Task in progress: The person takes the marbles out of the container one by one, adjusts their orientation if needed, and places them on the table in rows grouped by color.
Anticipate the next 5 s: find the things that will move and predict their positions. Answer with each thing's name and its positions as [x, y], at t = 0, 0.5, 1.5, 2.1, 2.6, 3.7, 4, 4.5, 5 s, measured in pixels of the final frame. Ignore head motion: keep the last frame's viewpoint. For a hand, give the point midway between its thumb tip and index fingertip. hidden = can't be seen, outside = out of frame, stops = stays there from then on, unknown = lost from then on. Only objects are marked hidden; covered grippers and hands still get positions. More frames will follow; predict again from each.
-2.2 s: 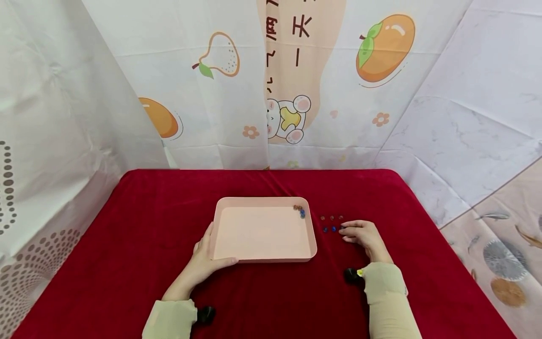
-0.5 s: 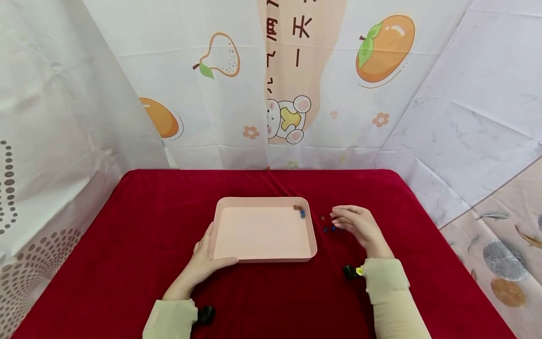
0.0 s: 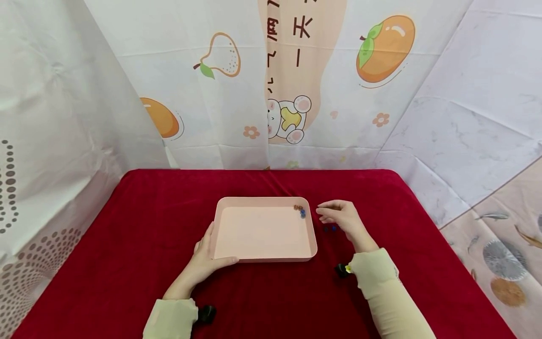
blue glass marble: [303, 216] [303, 216] hidden hidden hidden [319, 209] [333, 208] [351, 212] [355, 217]
right hand: [318, 209] [305, 213] [296, 222] [296, 222] [298, 214] [316, 208] [331, 207] [350, 211] [355, 216]

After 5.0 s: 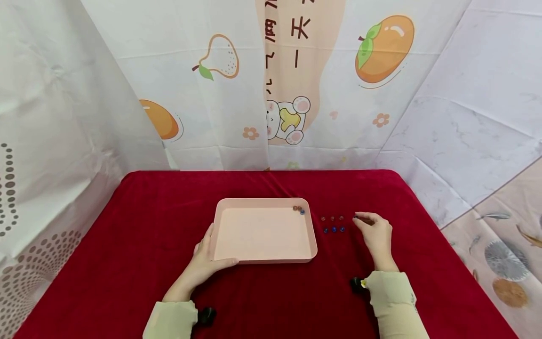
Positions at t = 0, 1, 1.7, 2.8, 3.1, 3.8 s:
blue glass marble: [355, 218] [352, 228] [350, 228] [352, 229] hidden hidden
right hand: [355, 217] [353, 229] [351, 231] [336, 213] [324, 209] [306, 208]

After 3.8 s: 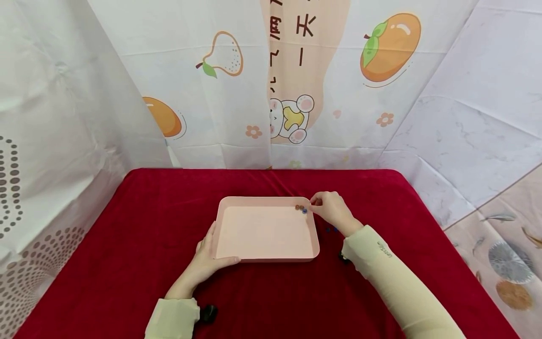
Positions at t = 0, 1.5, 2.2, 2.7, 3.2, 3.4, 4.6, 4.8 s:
blue glass marble: [305, 211] [304, 209] [308, 207] [309, 208] [319, 206] [324, 206] [351, 212] [356, 214]
right hand: [308, 207] [304, 213] [305, 212] [307, 211] [316, 210] [322, 210] [352, 212] [356, 214]

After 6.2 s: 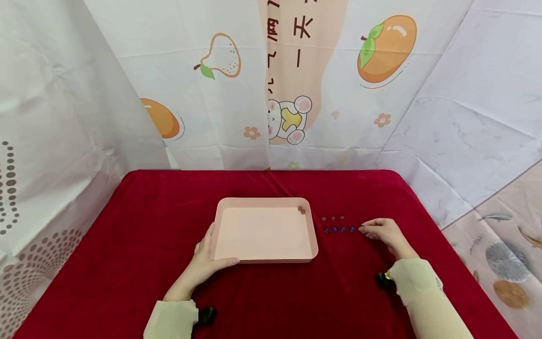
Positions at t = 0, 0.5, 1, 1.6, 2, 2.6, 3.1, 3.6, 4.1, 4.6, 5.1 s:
right hand: [361, 229] [360, 231] [360, 231] [362, 230] [363, 229] [363, 222] [355, 213] [339, 206] [326, 204] [318, 201] [308, 207]

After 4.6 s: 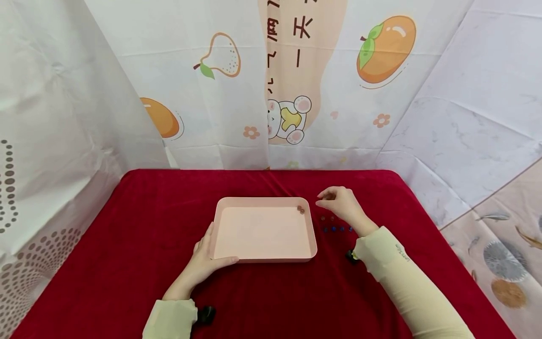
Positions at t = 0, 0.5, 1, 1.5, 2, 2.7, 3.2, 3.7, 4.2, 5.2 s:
reddish-brown glass marble: [302, 211] [302, 211] hidden hidden hidden hidden hidden hidden hidden [318, 201]
right hand: [317, 201] [307, 207] [299, 212] [295, 214] [297, 216] [295, 218] [295, 218] [296, 217] [296, 209] [317, 203]

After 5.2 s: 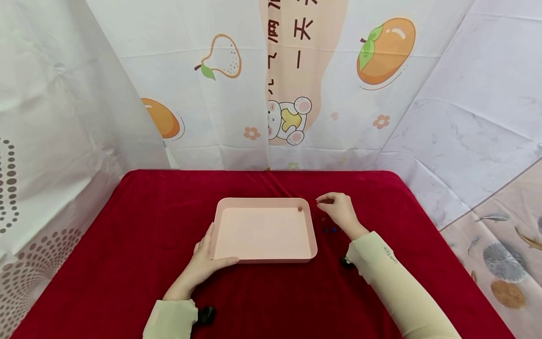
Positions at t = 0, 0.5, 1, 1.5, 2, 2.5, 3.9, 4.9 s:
reddish-brown glass marble: [318, 202] [329, 202] [339, 203] [349, 208] [350, 213] [349, 217] hidden [351, 217]
right hand: [317, 203] [328, 203] [340, 203] [348, 210] [350, 216] [348, 218] [321, 196] [298, 208]

